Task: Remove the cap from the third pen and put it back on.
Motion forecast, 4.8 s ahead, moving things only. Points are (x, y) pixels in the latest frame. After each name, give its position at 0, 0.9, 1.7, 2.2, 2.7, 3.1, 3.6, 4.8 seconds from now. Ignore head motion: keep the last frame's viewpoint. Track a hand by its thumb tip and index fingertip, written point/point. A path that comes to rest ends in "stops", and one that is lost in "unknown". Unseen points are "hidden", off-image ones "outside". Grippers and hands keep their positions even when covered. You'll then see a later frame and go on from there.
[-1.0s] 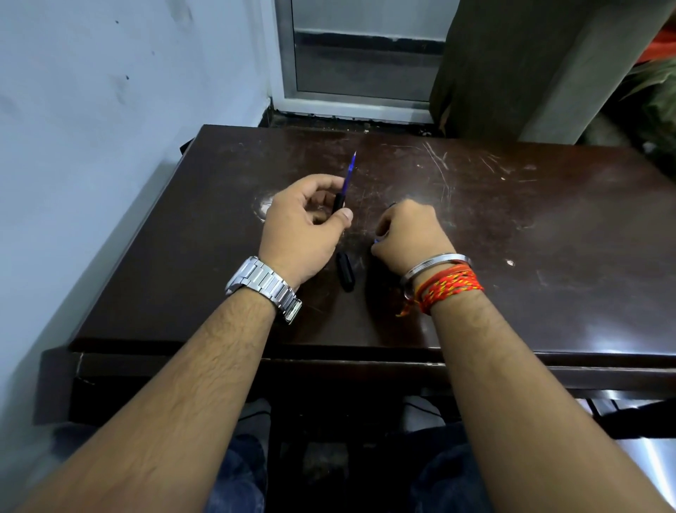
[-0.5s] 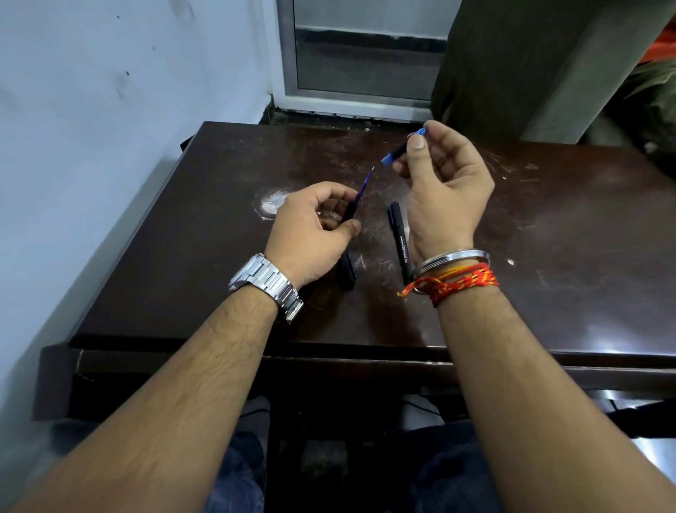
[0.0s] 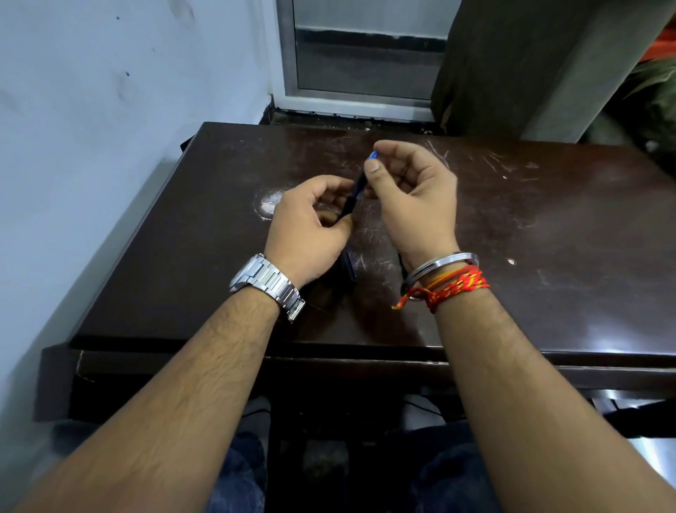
black pen barrel with blue refill: (344, 215) (343, 216) (343, 215) (343, 218) (340, 220) (344, 221) (331, 222) (355, 226)
black pen grip section with blue tip: (364, 175) (352, 179) (358, 175) (359, 175) (355, 176) (357, 175) (337, 176) (367, 198)
black pen cap with blue clip: (348, 270) (348, 270) (348, 270) (348, 270) (348, 270) (348, 270) hidden (385, 154)
left hand: (353, 221)/(358, 187) (364, 223)/(347, 191) (361, 209)/(334, 186) (352, 207)/(354, 191) (362, 210)/(337, 185) (358, 210)/(347, 185) (347, 210)/(340, 183) (363, 227)/(369, 203)
right hand: (374, 164)/(376, 150) (343, 181)/(358, 178) (352, 173)/(357, 173) (356, 175)/(358, 173) (352, 177)/(353, 176) (351, 177)/(354, 176) (340, 263)/(353, 259) (390, 165)/(393, 140)

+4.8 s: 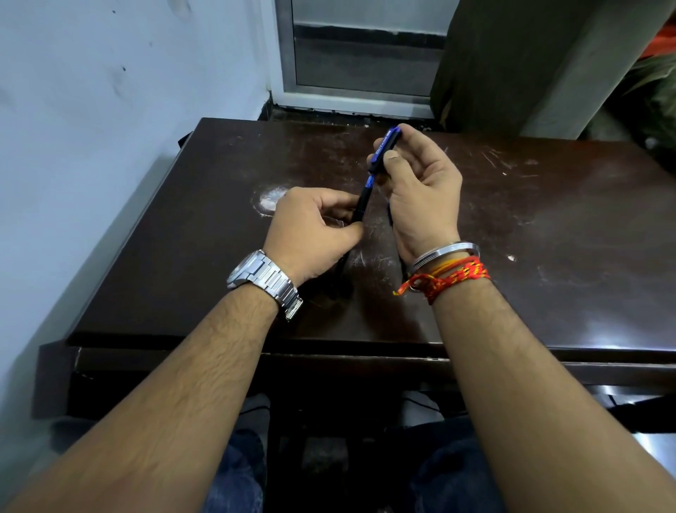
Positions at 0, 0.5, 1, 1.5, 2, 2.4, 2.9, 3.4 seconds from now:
black pen barrel with blue refill: (354, 222) (344, 215) (349, 211) (349, 213) (343, 220) (419, 232) (419, 256) (417, 256)
black pen cap with blue clip: (384, 149) (357, 164) (364, 161) (363, 168) (352, 167) (421, 178) (414, 215) (411, 211)
left hand: (362, 223)/(368, 199) (360, 211)/(345, 175) (357, 212)/(355, 202) (351, 214)/(354, 208) (348, 208)/(346, 200) (348, 194)/(333, 192) (341, 205)/(333, 207) (338, 205)/(329, 210)
right hand: (389, 160)/(392, 135) (356, 178)/(360, 138) (366, 168)/(366, 138) (364, 169)/(361, 147) (336, 193)/(339, 195) (413, 194)/(411, 203) (418, 221)/(427, 221) (421, 216)/(431, 226)

